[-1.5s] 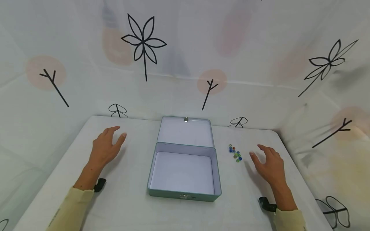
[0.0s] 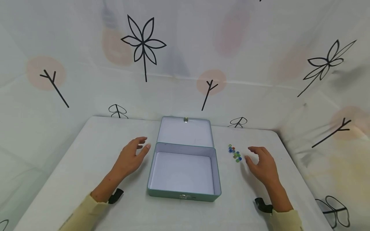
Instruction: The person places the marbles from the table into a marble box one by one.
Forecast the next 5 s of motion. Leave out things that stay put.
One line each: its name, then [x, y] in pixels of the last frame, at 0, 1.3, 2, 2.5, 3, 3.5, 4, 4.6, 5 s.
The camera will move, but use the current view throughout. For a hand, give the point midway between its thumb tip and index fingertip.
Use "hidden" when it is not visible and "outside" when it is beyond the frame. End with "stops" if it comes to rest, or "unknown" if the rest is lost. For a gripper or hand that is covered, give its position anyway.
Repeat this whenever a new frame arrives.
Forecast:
dark blue marble: [240, 158] [240, 158] [240, 159] [241, 160] [242, 159] [240, 157] [233, 158] [222, 163] [217, 166]
left hand: [153, 142] [161, 150] stops
right hand: [254, 153] [247, 159] [247, 161] [248, 163] [248, 161] [245, 159] [237, 160] [227, 165] [221, 169]

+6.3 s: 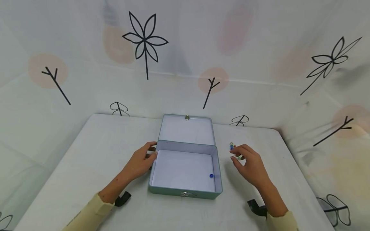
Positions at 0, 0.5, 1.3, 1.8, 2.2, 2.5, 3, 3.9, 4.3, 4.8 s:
green marble: hidden hidden [239, 159] [238, 159] [236, 157] [233, 157] [228, 159] [208, 177] stops
right hand: [237, 156] [243, 157] [245, 161] [244, 162] [242, 160] [239, 160] [233, 162] [219, 172] [224, 167] [232, 160]

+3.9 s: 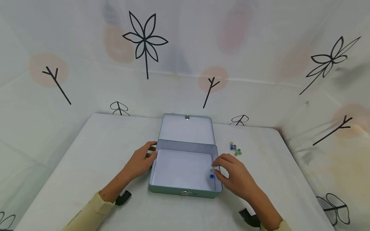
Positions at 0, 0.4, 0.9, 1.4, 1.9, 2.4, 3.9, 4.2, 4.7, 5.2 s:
green marble: [240, 153] [240, 153] [240, 153] [240, 153] [240, 153] [239, 153] [241, 153] [239, 152] [232, 152] [220, 158]
right hand: [219, 171] [224, 167] [232, 159] [241, 149] [249, 148] [248, 153] [248, 155] [246, 152] [237, 153] [224, 160]

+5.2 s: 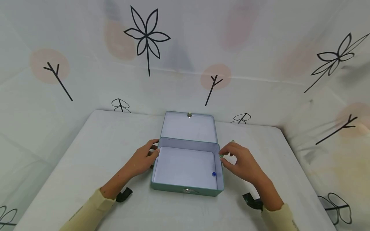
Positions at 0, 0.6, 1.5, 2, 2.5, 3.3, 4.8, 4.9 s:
green marble: [221, 157] [208, 172] hidden hidden hidden hidden hidden hidden
clear marble with orange swirl: [237, 152] [237, 152] [237, 152] [237, 152] [237, 152] [237, 154] [227, 154] [226, 155]
right hand: [226, 159] [218, 165] [237, 151] [243, 151] [244, 154] [243, 155] [232, 156] [232, 157]

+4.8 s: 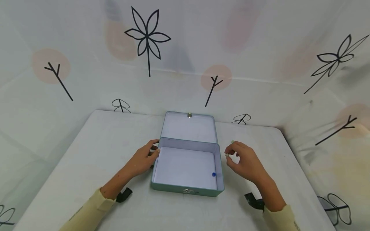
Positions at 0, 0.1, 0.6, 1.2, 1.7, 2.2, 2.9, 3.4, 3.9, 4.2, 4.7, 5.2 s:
clear marble with orange swirl: [227, 155] [226, 155] [218, 160] [202, 179] hidden hidden hidden hidden hidden hidden hidden hidden
yellow-green marble: hidden hidden hidden hidden hidden hidden [237, 151] [237, 153] [235, 155] [231, 155] [223, 158] [215, 163]
right hand: [232, 156] [232, 157] [223, 162] [228, 157] [237, 151] [243, 150] [244, 154] [244, 157] [240, 156] [236, 156] [228, 159] [219, 165]

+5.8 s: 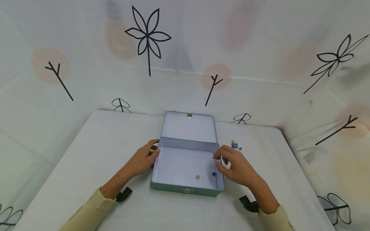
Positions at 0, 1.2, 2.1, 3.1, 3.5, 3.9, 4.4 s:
clear marble with blue swirl: [241, 148] [241, 148] [240, 151] [233, 151] [227, 152] [219, 158] [209, 169]
right hand: [221, 163] [245, 149] [247, 154] [238, 152] [232, 154] [224, 160] [218, 166]

